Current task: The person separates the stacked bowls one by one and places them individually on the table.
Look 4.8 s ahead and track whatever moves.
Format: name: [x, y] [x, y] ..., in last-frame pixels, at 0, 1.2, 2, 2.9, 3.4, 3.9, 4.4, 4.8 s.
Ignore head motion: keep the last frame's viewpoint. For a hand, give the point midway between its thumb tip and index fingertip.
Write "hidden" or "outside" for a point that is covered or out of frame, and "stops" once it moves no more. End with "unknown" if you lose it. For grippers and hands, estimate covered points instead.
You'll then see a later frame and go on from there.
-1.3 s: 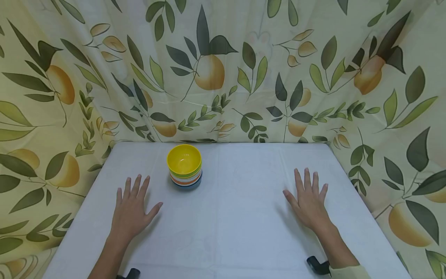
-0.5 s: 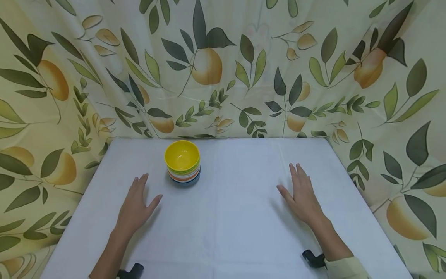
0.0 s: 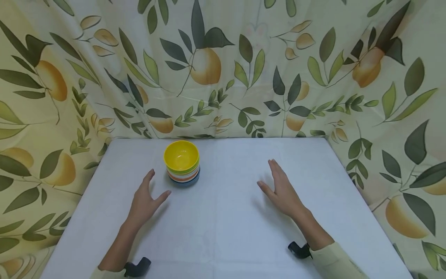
yellow bowl: [181, 156] [181, 156] [181, 156] [182, 154] [184, 149] [199, 144] [217, 150] [220, 159]
left hand: [169, 180] [184, 172] [188, 172] stops
right hand: [271, 171] [206, 150] [191, 157] [193, 154] [194, 150] [208, 146] [225, 151] [230, 160]

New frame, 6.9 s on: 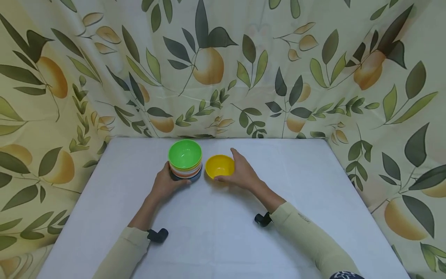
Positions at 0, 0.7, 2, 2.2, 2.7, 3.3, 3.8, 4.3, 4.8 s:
green bowl: [185, 154] [185, 154] [185, 153] [185, 152] [187, 146] [209, 146] [235, 149] [252, 158] [254, 167]
right hand: [230, 162] [202, 149] [195, 154] [196, 152] [198, 148] [218, 146] [244, 150] [261, 161] [263, 170]

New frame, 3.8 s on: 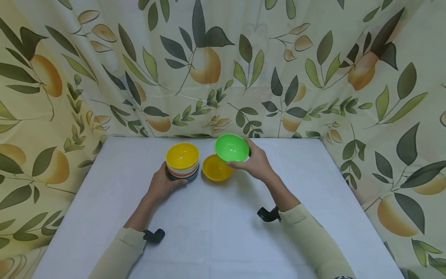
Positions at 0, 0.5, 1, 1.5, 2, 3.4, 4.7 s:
green bowl: [232, 148] [249, 157] [250, 166] stops
right hand: [241, 149] [257, 160] [259, 169] [260, 169] [263, 165] [197, 150] [192, 156]

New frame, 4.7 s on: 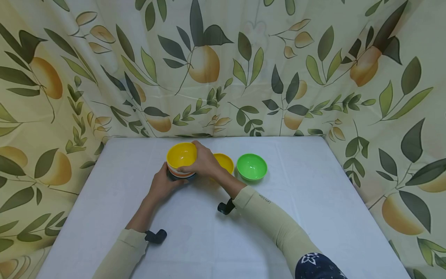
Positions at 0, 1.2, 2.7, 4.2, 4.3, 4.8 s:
yellow bowl: [182, 156] [183, 152] [262, 151] [284, 168] stops
right hand: [192, 155] [194, 151] [269, 151] [294, 169] [294, 170] [293, 160]

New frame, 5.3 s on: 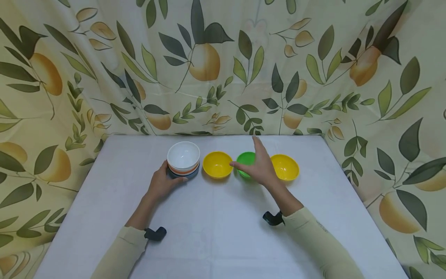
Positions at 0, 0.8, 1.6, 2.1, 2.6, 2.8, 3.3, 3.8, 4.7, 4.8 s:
white bowl: [183, 155] [182, 155] [182, 155] [180, 160] [176, 185] [175, 196] [176, 208] stops
right hand: [250, 148] [194, 156] [192, 156] [190, 162] [186, 186] [185, 196] [187, 209] [188, 209] [195, 156] [195, 154]

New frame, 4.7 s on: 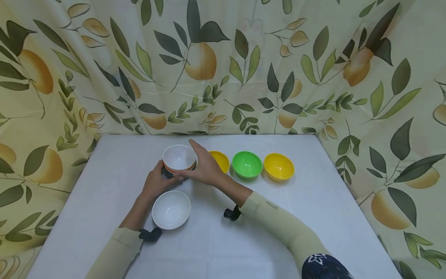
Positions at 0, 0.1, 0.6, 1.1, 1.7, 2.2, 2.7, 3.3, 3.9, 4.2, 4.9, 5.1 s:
white bowl: [179, 157] [179, 157] [178, 157] [178, 157] [177, 157] [177, 153] [180, 152] [194, 163] [211, 186] [215, 194] [215, 200] [215, 201]
right hand: [191, 155] [191, 154] [191, 156] [190, 158] [189, 158] [188, 156] [191, 154] [203, 166] [220, 186] [224, 195] [226, 201] [225, 202]

